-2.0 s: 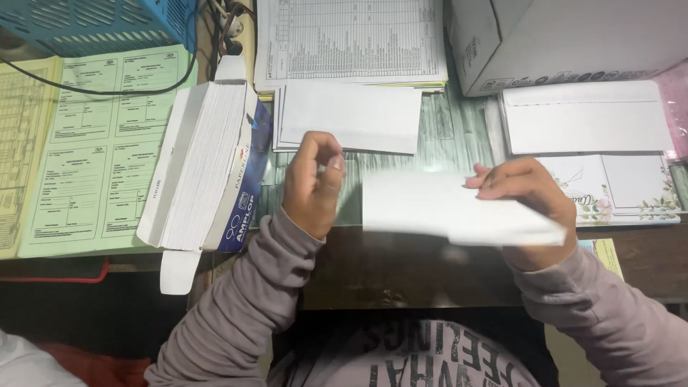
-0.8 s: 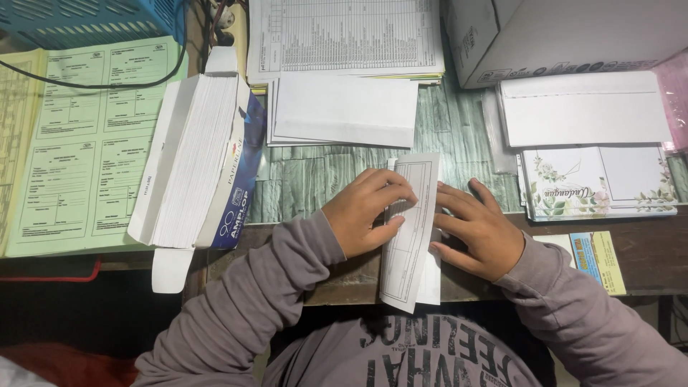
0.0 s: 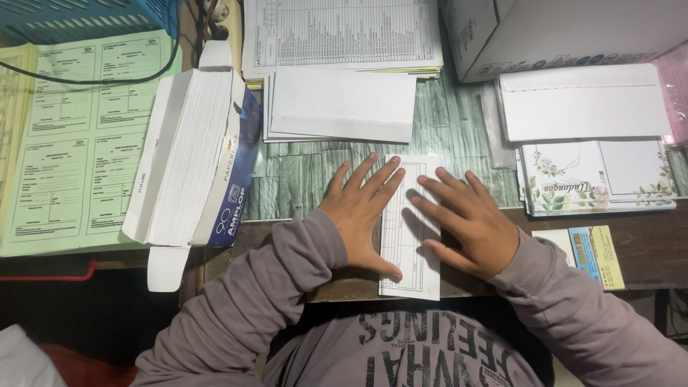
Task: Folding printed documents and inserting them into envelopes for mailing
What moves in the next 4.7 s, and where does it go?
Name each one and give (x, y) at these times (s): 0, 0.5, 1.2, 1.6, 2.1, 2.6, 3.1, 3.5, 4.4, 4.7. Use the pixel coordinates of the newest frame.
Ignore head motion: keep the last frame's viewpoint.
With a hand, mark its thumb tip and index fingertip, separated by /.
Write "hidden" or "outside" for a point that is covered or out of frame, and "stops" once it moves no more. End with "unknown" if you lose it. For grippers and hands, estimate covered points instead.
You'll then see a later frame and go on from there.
folded white printed document: (411, 227) (404, 230) (400, 237) (401, 233) (411, 233) (411, 230) (411, 224) (410, 228) (405, 233) (405, 233)
white envelope with patterned flap: (583, 103) (583, 103) (583, 103) (583, 103) (583, 103) (583, 103) (583, 103) (579, 97) (339, 122) (334, 143)
left hand: (405, 280)/(402, 172) (399, 253)/(398, 168) (387, 284)/(395, 159) (385, 286)/(396, 160) (386, 300)/(405, 174) (404, 281)/(411, 177) (408, 249)/(416, 190) (409, 247)/(417, 191) (400, 201)/(396, 158) (369, 183)/(367, 147)
right hand: (422, 243)/(412, 198) (421, 348)/(388, 277) (412, 287)/(375, 237) (410, 315)/(374, 256) (419, 321)/(385, 269) (496, 156)/(492, 114) (522, 146)/(519, 119) (534, 126)/(544, 111) (352, 232)/(350, 206) (379, 179)/(357, 177)

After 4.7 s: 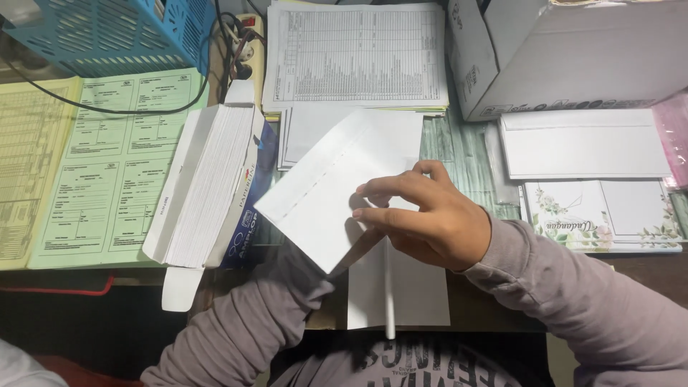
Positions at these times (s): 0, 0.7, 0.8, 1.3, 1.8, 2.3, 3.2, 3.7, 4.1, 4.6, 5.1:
folded white printed document: (406, 271) (406, 271) (406, 271) (406, 271) (406, 271) (406, 271) (370, 288) (366, 292) (360, 269) (366, 264) (381, 245)
white envelope with patterned flap: (342, 185) (366, 168) (365, 169) (359, 159) (361, 169) (371, 168) (309, 148) (311, 150) (310, 148) (308, 151) (293, 147)
left hand: (374, 218)/(374, 184) (356, 185)/(352, 156) (356, 184)/(354, 156) (338, 175)/(314, 135) (393, 223)/(299, 127) (350, 203)/(296, 119) (321, 168)/(256, 117) (321, 170)/(256, 117) (324, 169)/(259, 117) (327, 169)/(260, 117) (307, 164)/(246, 119)
right hand: (383, 217)/(362, 216) (386, 193)/(385, 147) (385, 193)/(388, 160) (401, 178)/(389, 175) (380, 203)/(376, 184) (392, 188)/(394, 181) (392, 216)/(362, 179) (383, 226)/(357, 192) (404, 201)/(394, 219) (404, 230)/(377, 185) (419, 182)/(408, 181)

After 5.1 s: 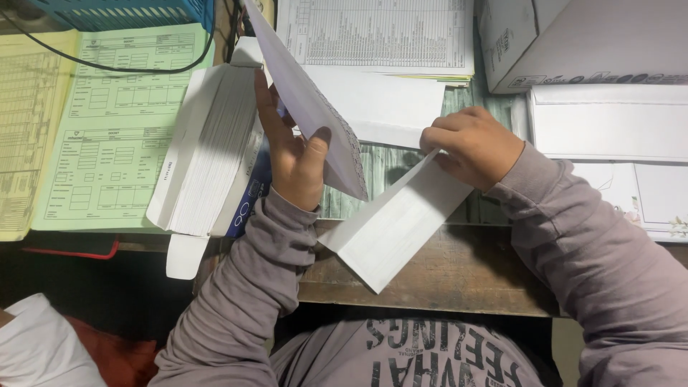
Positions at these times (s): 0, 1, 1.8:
folded white printed document: (403, 217) (401, 219) (398, 200)
white envelope with patterned flap: (312, 105) (329, 110) (322, 108)
left hand: (324, 128)/(259, 75) (337, 129)/(275, 78) (331, 127)/(266, 79)
right hand: (439, 155)/(428, 153) (432, 222)/(396, 182) (428, 240)/(413, 184)

